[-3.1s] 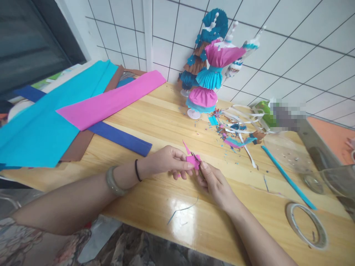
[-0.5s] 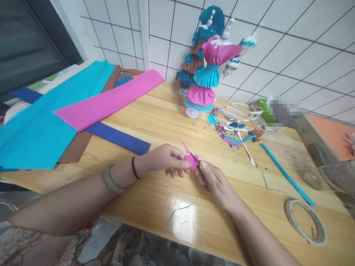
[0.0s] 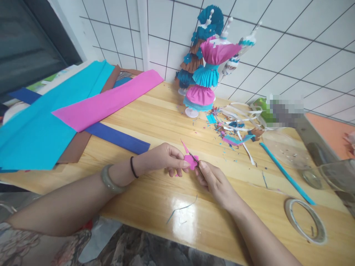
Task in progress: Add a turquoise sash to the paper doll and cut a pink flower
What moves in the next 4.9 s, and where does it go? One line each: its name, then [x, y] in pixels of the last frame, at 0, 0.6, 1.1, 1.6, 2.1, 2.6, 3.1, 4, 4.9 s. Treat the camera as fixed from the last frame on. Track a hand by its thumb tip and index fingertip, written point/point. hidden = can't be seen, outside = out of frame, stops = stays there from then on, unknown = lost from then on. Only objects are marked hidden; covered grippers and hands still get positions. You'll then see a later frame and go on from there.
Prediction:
left hand: [190, 165]/[188, 171] [189, 162]/[188, 167] [187, 161]/[187, 166] [188, 160]/[188, 165] [187, 159]/[186, 163] [187, 158]/[185, 161] [186, 158]/[185, 161] [186, 158]/[184, 160] [188, 161]/[187, 164]

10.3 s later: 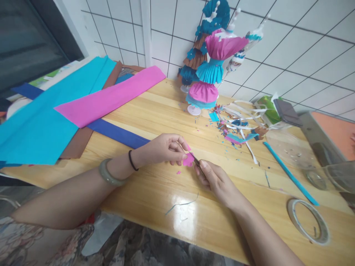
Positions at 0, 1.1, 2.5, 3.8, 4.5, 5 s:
left hand: [189, 158]/[186, 152] [189, 156]/[186, 150] [187, 157]/[187, 150] [187, 158]/[191, 141] stops

